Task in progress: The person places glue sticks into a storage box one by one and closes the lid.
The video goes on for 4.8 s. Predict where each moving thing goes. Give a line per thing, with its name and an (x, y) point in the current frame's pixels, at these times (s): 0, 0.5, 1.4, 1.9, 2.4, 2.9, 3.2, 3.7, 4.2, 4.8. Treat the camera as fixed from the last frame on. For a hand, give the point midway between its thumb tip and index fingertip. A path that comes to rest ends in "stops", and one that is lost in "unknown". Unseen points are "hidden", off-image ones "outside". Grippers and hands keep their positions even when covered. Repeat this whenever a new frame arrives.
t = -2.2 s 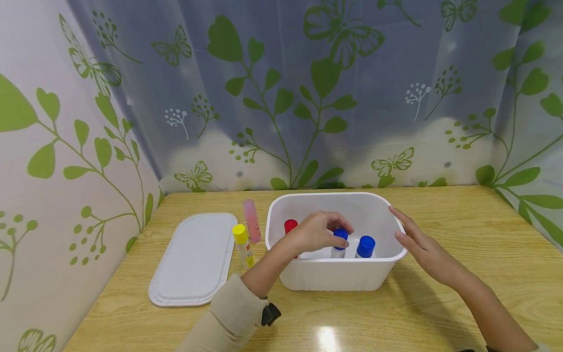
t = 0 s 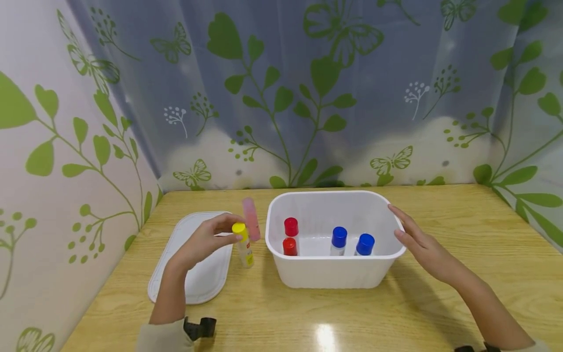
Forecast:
yellow-capped glue stick: (243, 245) (244, 245) (240, 229) (239, 218) (240, 196) (269, 179) (287, 188) (310, 210) (315, 229) (314, 241)
left hand: (246, 226) (244, 229) (239, 211) (236, 196) (239, 171) (267, 157) (285, 165) (307, 187) (315, 210) (314, 227)

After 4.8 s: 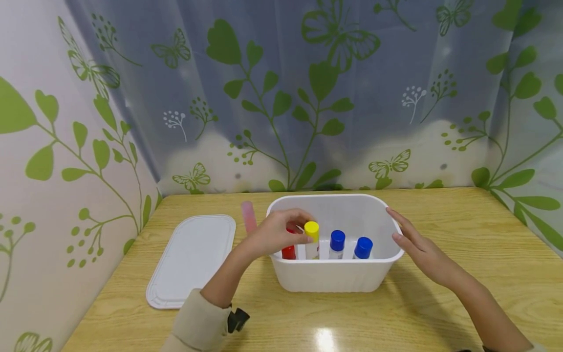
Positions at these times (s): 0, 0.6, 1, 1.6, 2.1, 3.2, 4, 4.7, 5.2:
left hand: (312, 230) (313, 234) (314, 235) (314, 237) (316, 240) (313, 229) (252, 194) (251, 205) (252, 189)

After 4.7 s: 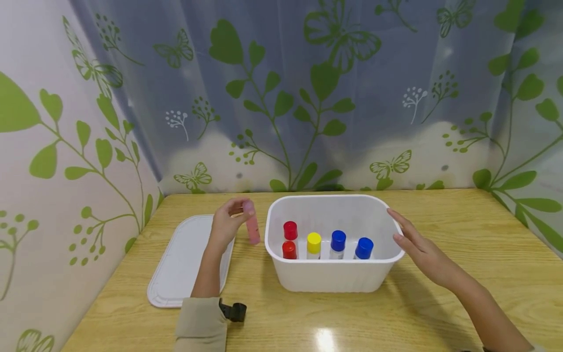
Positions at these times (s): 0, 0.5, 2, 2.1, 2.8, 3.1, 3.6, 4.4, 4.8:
pink glue stick: (252, 223) (253, 210) (299, 177) (302, 181) (320, 210) (321, 216) (322, 227) (321, 232) (321, 232)
left hand: (252, 204) (253, 189) (300, 155) (303, 159) (321, 191) (322, 197) (323, 208) (322, 215) (322, 214)

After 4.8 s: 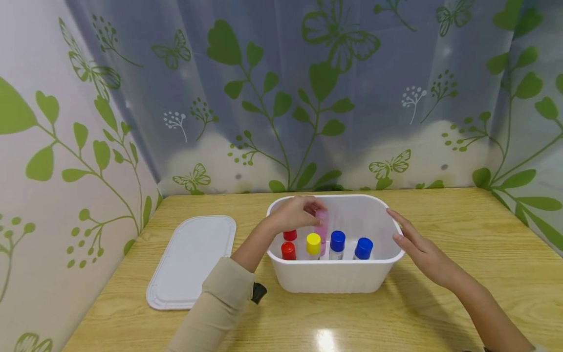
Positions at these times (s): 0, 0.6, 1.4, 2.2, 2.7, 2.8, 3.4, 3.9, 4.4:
left hand: (322, 215) (325, 207) (260, 205) (156, 246) (162, 262) (162, 264) (164, 268) (157, 264) (162, 259)

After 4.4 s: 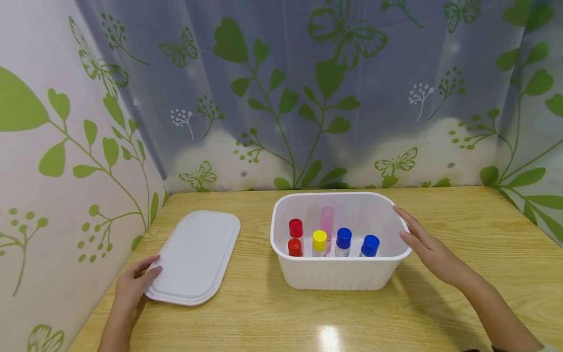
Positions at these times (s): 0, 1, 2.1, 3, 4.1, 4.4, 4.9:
white storage box lid: (194, 256) (199, 252) (202, 236) (208, 212) (242, 195) (256, 195) (277, 198)
left hand: (169, 255) (176, 252) (175, 239) (176, 217) (205, 194) (217, 190) (235, 188)

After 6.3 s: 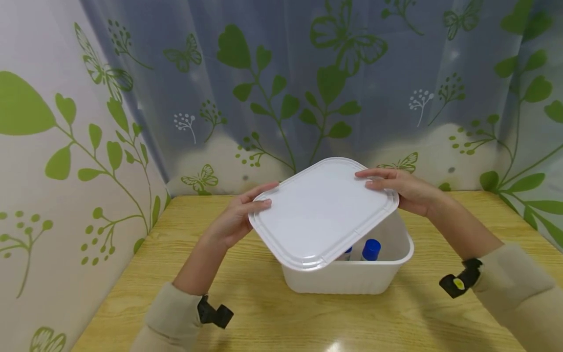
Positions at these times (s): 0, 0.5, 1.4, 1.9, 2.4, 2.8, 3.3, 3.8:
white storage box lid: (323, 211) (338, 194) (334, 201) (335, 194) (337, 181) (341, 178) (342, 187) (341, 201)
right hand: (357, 179) (376, 178) (384, 192) (394, 182) (398, 183) (398, 186) (402, 185) (397, 190)

